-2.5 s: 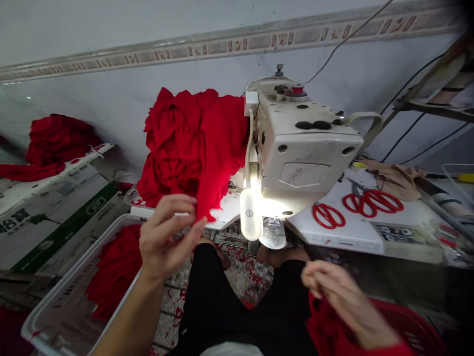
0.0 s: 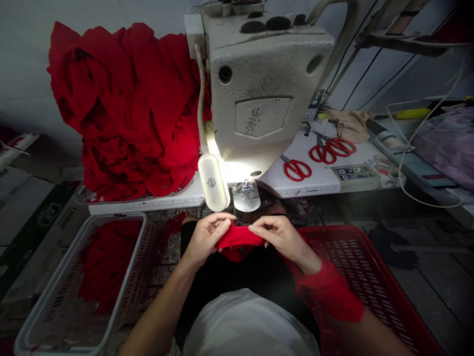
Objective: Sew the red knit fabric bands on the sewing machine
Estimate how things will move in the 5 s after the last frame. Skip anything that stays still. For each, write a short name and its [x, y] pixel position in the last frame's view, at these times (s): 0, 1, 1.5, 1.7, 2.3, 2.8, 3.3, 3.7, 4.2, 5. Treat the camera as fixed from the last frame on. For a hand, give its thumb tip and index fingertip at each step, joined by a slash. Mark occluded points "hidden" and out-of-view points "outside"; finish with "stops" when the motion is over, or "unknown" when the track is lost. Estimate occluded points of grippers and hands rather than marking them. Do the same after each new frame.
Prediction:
red knit fabric piece: [238, 240] [245, 226] [247, 217] [248, 215] [244, 221] [244, 229] [243, 234] [237, 227] [223, 232] [227, 237]
red-handled scissors: [295, 168] [295, 168] [295, 168] [295, 168] [295, 168] [295, 168] [295, 168] [293, 167] [284, 193] [261, 253]
left hand: [229, 219]/[236, 219] [235, 204]/[233, 212] unknown
right hand: [250, 227]/[249, 233] [260, 200]/[263, 210] [267, 187]/[269, 196] [267, 185]/[269, 194] [270, 192]/[273, 203] [261, 219]/[263, 224] [265, 223]/[262, 224] [298, 174]/[295, 165] unknown

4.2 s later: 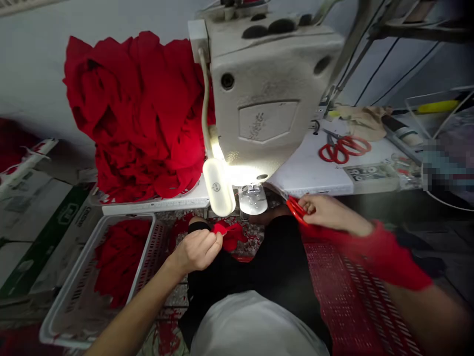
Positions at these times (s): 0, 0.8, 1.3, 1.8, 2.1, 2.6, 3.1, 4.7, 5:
red knit fabric piece: [230, 235] [234, 240] [234, 242] [231, 244] [232, 240] [241, 248] [254, 249] [254, 222] [248, 224]
red-handled scissors: [292, 195] [269, 257] [270, 256] [296, 183] [296, 171] stops
left hand: [218, 238]/[222, 238] [228, 246]/[229, 250] [229, 247]/[231, 251] [230, 229]/[225, 238] [223, 226]/[220, 234] [235, 226]/[228, 219] [250, 236]/[247, 242] [234, 211]/[232, 221] [246, 258]/[243, 258]

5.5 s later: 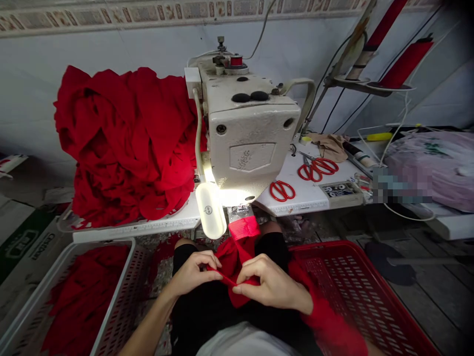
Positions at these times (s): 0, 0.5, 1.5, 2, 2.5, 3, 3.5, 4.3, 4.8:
red knit fabric piece: [238, 257] [237, 263] [238, 248] [243, 239] [239, 236] [230, 238] [260, 297] [240, 253] [243, 237]
left hand: [224, 276]/[216, 278] [208, 271]/[202, 283] [227, 235]/[233, 239] unknown
right hand: [234, 291]/[238, 294] [263, 230]/[265, 232] [253, 230]/[256, 238] [260, 208]/[263, 217] [266, 222]/[263, 223] [238, 253]/[239, 245] [251, 316]/[276, 308] [256, 234]/[255, 242] [261, 209]/[261, 215]

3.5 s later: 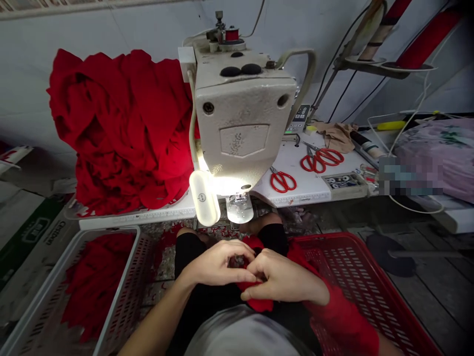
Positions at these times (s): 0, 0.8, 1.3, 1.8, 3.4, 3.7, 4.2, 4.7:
red knit fabric piece: [256, 282] [236, 241] [241, 226] [238, 223] hidden hidden hidden hidden
red knit fabric piece: hidden hidden hidden hidden [154, 159] [211, 244] [225, 247] [235, 257]
left hand: [253, 281]/[258, 265] [227, 226]/[230, 229] unknown
right hand: [246, 299]/[270, 292] [253, 223]/[252, 230] [259, 199]/[259, 205] [264, 210]/[262, 211] [230, 240]/[226, 240] [208, 264]/[206, 261] [241, 236]/[240, 239] [243, 258]/[241, 246]

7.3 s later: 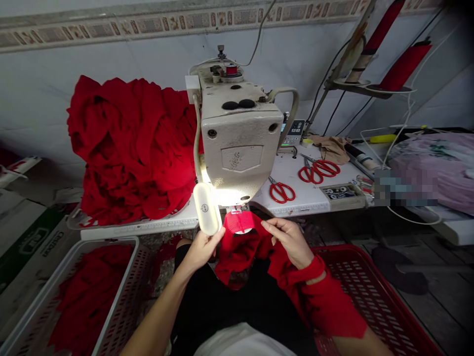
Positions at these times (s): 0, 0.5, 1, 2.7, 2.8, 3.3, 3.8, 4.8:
red knit fabric piece: [240, 242] [227, 241] [246, 301] [243, 232] [241, 233] [233, 243] [247, 284] [245, 269]
left hand: [226, 230]/[226, 240] [217, 233]/[215, 238] [250, 295]/[253, 279] [226, 211]/[225, 213] [222, 221]/[221, 223] [235, 291]/[242, 288] [226, 286]/[221, 290] [238, 262]/[236, 268]
right hand: [263, 224]/[263, 228] [236, 253]/[236, 250] [240, 317]/[264, 318] [259, 213]/[261, 221] [261, 217]/[262, 225] [217, 303]/[215, 295] [250, 275]/[257, 283] [250, 251]/[253, 259]

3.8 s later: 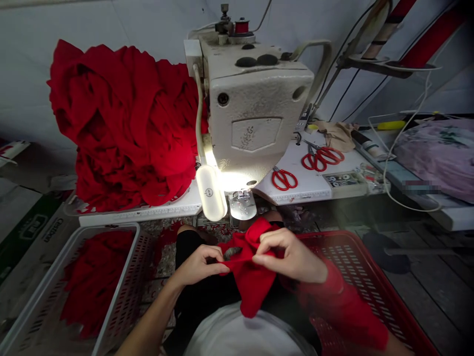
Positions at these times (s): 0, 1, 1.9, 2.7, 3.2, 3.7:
red knit fabric piece: [249, 267] [247, 253] [242, 234] [246, 217] [223, 225] [243, 245]
left hand: [228, 269]/[223, 273] [241, 247]/[238, 252] [231, 213]/[229, 219] [237, 194]/[223, 204] [204, 211]/[203, 219] [231, 250]/[230, 251]
right hand: [254, 259]/[259, 266] [253, 237]/[256, 244] [258, 211]/[261, 220] [266, 197]/[267, 207] [252, 223]/[251, 228] [238, 251]/[240, 262]

